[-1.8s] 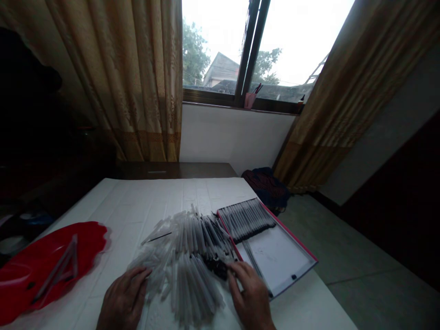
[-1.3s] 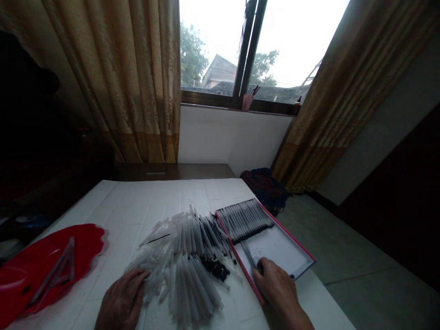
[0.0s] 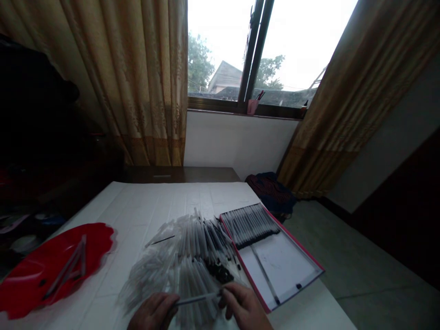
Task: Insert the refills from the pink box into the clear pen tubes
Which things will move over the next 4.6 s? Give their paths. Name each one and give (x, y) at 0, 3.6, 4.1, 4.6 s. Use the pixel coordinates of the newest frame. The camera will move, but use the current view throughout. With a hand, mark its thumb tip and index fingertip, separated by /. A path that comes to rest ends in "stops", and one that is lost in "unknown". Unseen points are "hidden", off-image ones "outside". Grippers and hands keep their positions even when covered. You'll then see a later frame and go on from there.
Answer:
right hand: (219, 289)/(215, 300) (225, 289)/(222, 285) (228, 282)/(225, 274) (228, 281)/(227, 283)

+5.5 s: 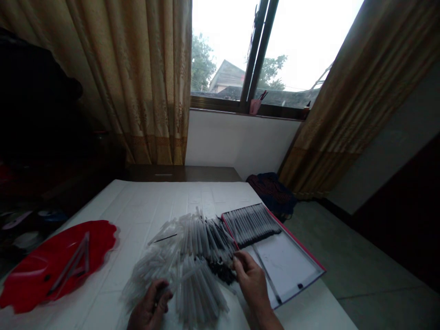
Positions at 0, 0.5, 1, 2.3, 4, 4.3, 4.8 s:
clear pen tube: (179, 280) (197, 293) (248, 265) hidden hidden hidden hidden
clear pen tube: (267, 274) (267, 274) (267, 274) (264, 267) (206, 296) stops
left hand: (167, 294)/(166, 286) (176, 309)/(178, 296) unknown
right hand: (232, 256)/(232, 256) (205, 287)/(199, 290) (246, 267)/(240, 267) (270, 272)/(269, 273) (220, 287)/(220, 308) (223, 294)/(219, 292) (224, 292)/(220, 291)

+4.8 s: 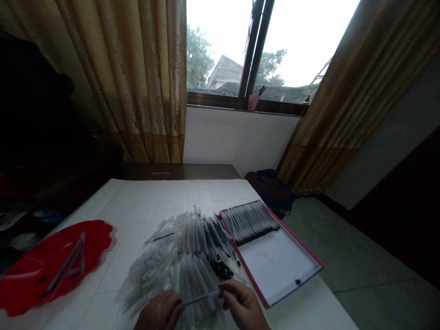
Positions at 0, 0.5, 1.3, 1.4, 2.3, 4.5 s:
clear pen tube: (201, 297) (202, 295) (202, 292) (202, 293) (200, 288) (224, 288)
left hand: (181, 308)/(181, 309) (180, 308)/(183, 299) (180, 308)/(182, 295) (180, 309)/(183, 297) (179, 302)/(182, 297) (152, 282)/(152, 297)
right hand: (221, 291)/(218, 290) (222, 289)/(219, 289) (223, 286)/(220, 288) (223, 286)/(220, 288) (229, 278)/(224, 271) (240, 296)/(233, 291)

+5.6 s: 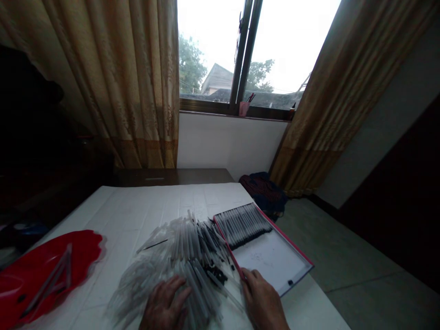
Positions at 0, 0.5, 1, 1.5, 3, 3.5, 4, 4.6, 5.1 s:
pink box: (263, 251) (270, 262) (275, 268) (280, 275) stops
clear pen tube: hidden hidden hidden (236, 250) (198, 306) (199, 306) (201, 306) (196, 298) (198, 302)
left hand: (180, 305)/(188, 289) outside/(228, 299) (219, 311)/(223, 284) (209, 314)/(214, 292) unknown
right hand: (245, 280)/(238, 274) (254, 301)/(243, 288) unknown

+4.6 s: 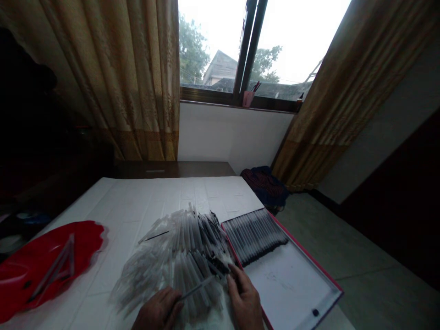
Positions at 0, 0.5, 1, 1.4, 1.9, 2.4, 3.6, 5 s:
clear pen tube: (197, 288) (199, 291) (171, 280) (173, 275) (186, 275) (192, 292) hidden hidden
left hand: (181, 305)/(184, 299) (181, 310)/(185, 303) (168, 291)/(169, 281) (168, 292)/(169, 280) (171, 297)/(173, 285) (177, 307)/(179, 303) (148, 284)/(155, 270) (146, 288)/(153, 273)
right hand: (229, 275)/(227, 266) (217, 284)/(213, 282) (245, 240)/(245, 240) (224, 246)/(223, 243) (212, 260)/(210, 261) (205, 275)/(203, 284) (217, 285)/(214, 282) (263, 248)/(258, 240)

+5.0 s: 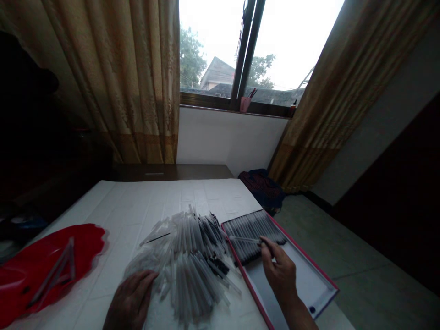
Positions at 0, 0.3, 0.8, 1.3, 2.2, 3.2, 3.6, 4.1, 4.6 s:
clear pen tube: (244, 239) (224, 267) (193, 291) (193, 295) (195, 294) (194, 294) (195, 294) (193, 294) (188, 292)
left hand: (150, 289)/(156, 275) (165, 294)/(168, 273) (170, 312)/(173, 301) (175, 310)/(175, 301) (172, 309)/(174, 303) (173, 310)/(174, 300) (173, 308)/(175, 301) (171, 307)/(171, 318) (165, 302)/(162, 329)
right hand: (263, 247)/(258, 239) (251, 257)/(246, 256) (215, 278)/(211, 277) (217, 285)/(211, 281) (217, 286)/(211, 282) (218, 284)/(212, 282) (218, 285)/(214, 281) (220, 283)/(215, 281) (228, 275)/(225, 270)

